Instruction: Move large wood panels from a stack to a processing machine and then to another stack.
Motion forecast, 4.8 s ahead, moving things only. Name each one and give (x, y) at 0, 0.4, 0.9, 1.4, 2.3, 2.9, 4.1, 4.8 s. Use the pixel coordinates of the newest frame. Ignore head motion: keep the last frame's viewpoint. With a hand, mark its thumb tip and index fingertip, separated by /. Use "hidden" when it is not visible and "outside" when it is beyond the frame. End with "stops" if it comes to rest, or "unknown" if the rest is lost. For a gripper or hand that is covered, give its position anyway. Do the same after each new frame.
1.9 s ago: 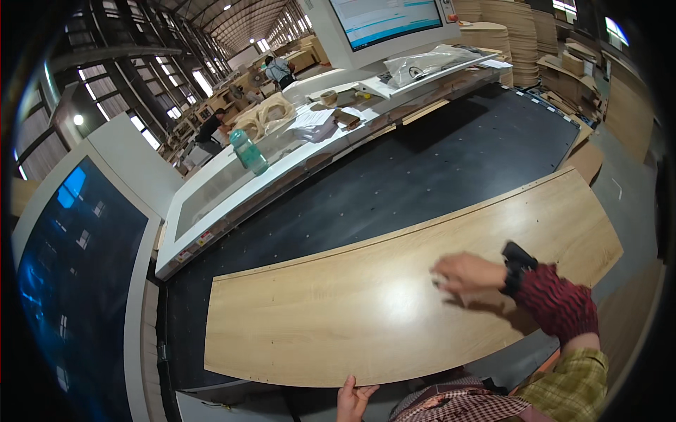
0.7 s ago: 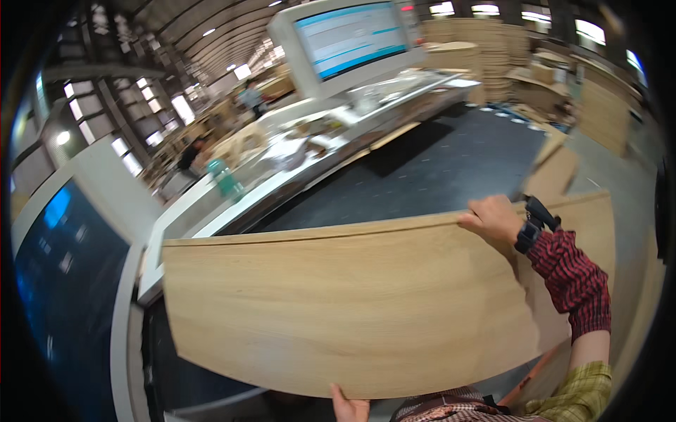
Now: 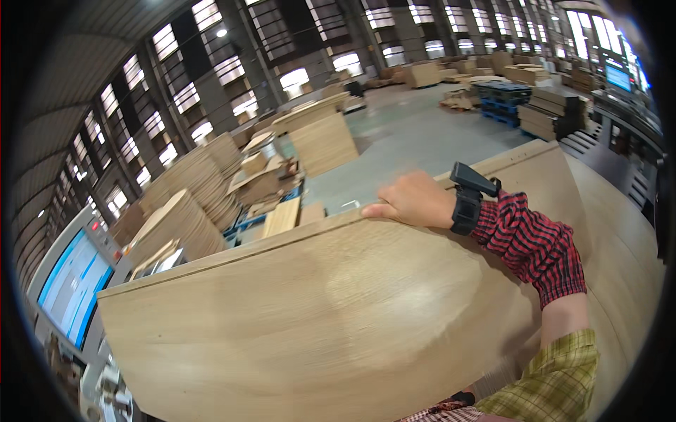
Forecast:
long wood panel with drilled holes: (354, 316) (441, 261) (491, 265) (501, 233) (501, 233) hidden hidden hidden
long grooved wood panel: (281, 218) (281, 218) (281, 218) (281, 218) (281, 218) (281, 218) (281, 218) (277, 253)
left hand: outside/(292, 414) (369, 319)/(382, 316) (446, 291)/(449, 297) (425, 252)/(433, 257) (304, 228)/(307, 225) (303, 212)/(306, 212) (280, 262)/(283, 264) (281, 283)/(281, 291)
right hand: (369, 215)/(397, 208) (498, 204)/(513, 211) (575, 259)/(581, 270) (531, 185)/(531, 186) (319, 239)/(316, 240) (315, 215)/(313, 217) (307, 227)/(309, 228) (296, 257)/(299, 258)

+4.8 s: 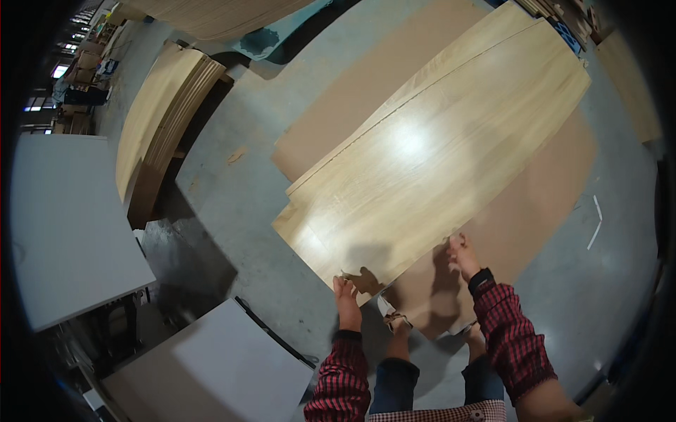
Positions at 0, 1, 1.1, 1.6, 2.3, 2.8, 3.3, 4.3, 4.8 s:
long grooved wood panel: (438, 158) (475, 198) (495, 234) outside outside outside outside outside (150, 416)
left hand: (350, 282)/(337, 275) (377, 374)/(375, 363) (384, 419)/(389, 411) unknown
right hand: (454, 236)/(454, 237) (512, 286)/(506, 286) (528, 310)/(518, 311) (547, 377)/(518, 371) (497, 374)/(481, 358) outside unknown

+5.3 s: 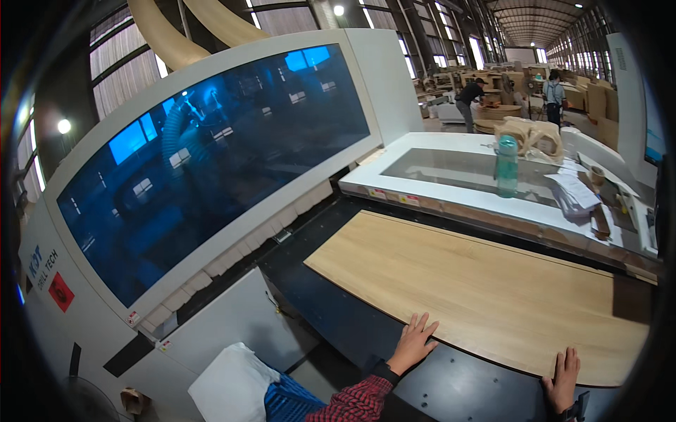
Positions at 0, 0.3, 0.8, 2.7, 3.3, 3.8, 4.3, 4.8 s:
long grooved wood panel: (470, 290) (447, 271) (438, 259) (435, 264) (426, 256) (430, 258) hidden hidden
left hand: (437, 343)/(436, 323) (416, 316)/(413, 296) (401, 293)/(395, 274) unknown
right hand: (546, 384)/(563, 356) (536, 364)/(545, 337) (518, 348)/(526, 323) (493, 339)/(507, 320) (497, 340)/(509, 320) (491, 335)/(504, 317) outside unknown

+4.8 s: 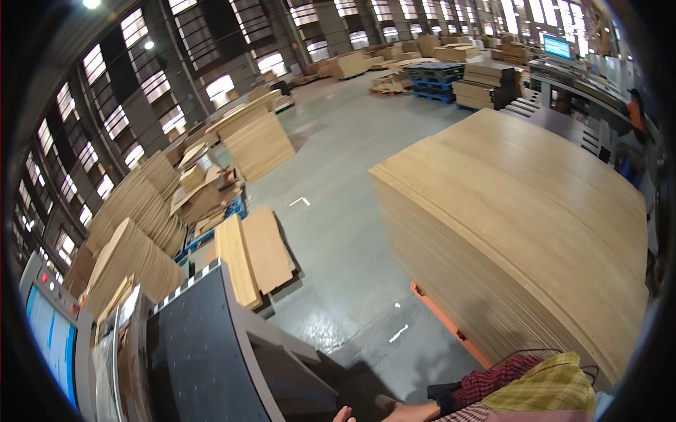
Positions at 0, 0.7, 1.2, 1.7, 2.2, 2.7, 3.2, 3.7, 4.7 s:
long wood panel with drilled holes: (528, 232) (528, 232) (528, 232) (528, 232) (528, 232) (528, 232) (528, 232) (473, 246) (436, 191)
left hand: (351, 420)/(347, 409) (323, 266)/(325, 262) (294, 311)/(295, 309) (283, 226)/(284, 230) (346, 162)/(349, 167) (342, 174)/(342, 178) (415, 126)/(418, 129) (446, 122)/(449, 127) (442, 137)/(437, 139)
right hand: outside (342, 307)/(341, 310) (312, 228)/(312, 232) (312, 175)/(310, 180) (347, 147)/(344, 151) (394, 134)/(392, 135) (426, 140)/(430, 144) (423, 147)/(428, 156) (400, 127)/(401, 130)

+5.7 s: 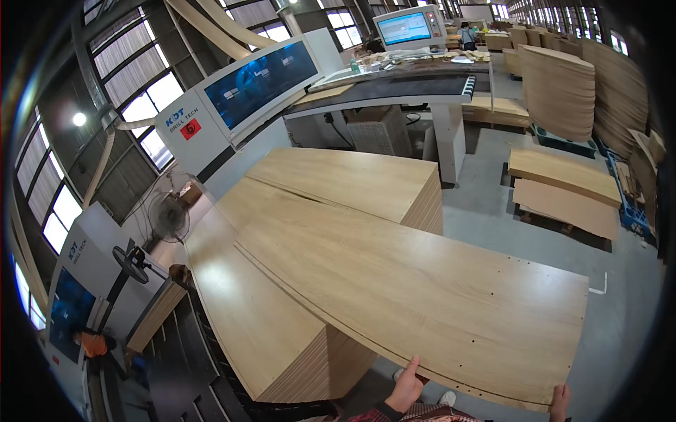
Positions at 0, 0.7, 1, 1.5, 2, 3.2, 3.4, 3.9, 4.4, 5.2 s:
long wood panel with drilled holes: (391, 290) (377, 283) (358, 273) (324, 251) (297, 234) (303, 226) (319, 214) (319, 214) hidden hidden
left hand: (415, 356)/(426, 352) (371, 369)/(370, 363) (340, 339)/(327, 326) (302, 301)/(295, 294) (305, 293)/(294, 284) (282, 279)/(277, 276) (310, 276)/(304, 265) (483, 261)/(485, 259) (448, 257)/(449, 263) (501, 171)/(502, 176)
right hand: (554, 394)/(556, 385) (536, 402)/(528, 405) (511, 390)/(500, 398) (438, 357)/(432, 371) (377, 325)/(378, 339) (346, 309)/(354, 325) (403, 310)/(401, 321) (506, 258)/(499, 268) (532, 289)/(530, 296) (552, 213)/(550, 218)

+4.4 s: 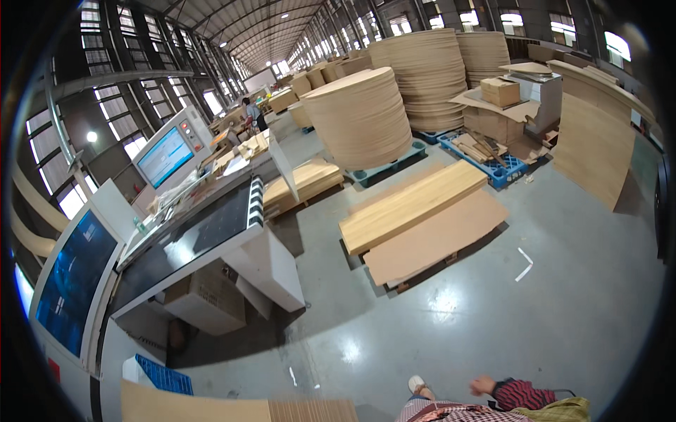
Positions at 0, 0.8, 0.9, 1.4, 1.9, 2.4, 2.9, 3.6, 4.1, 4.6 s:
long light wood panel: (415, 204) (415, 204) (415, 204) (415, 204) (415, 204) (390, 221) (415, 227) (452, 206) (452, 208) (460, 206)
left hand: outside (342, 294)/(345, 297) (334, 298)/(338, 301) (327, 264)/(328, 266) (345, 251)/(347, 254) (352, 255)/(348, 258) (371, 255)/(368, 257) (433, 246)/(432, 252) (439, 203)/(441, 206) (440, 219)/(441, 222)
right hand: (469, 386)/(472, 391) (433, 290)/(434, 297) (424, 270)/(424, 277) (380, 243)/(378, 248) (369, 247)/(367, 250) (377, 243)/(376, 249) (407, 253)/(407, 257) (464, 223)/(469, 226) (478, 269)/(484, 261) (521, 251)/(522, 244)

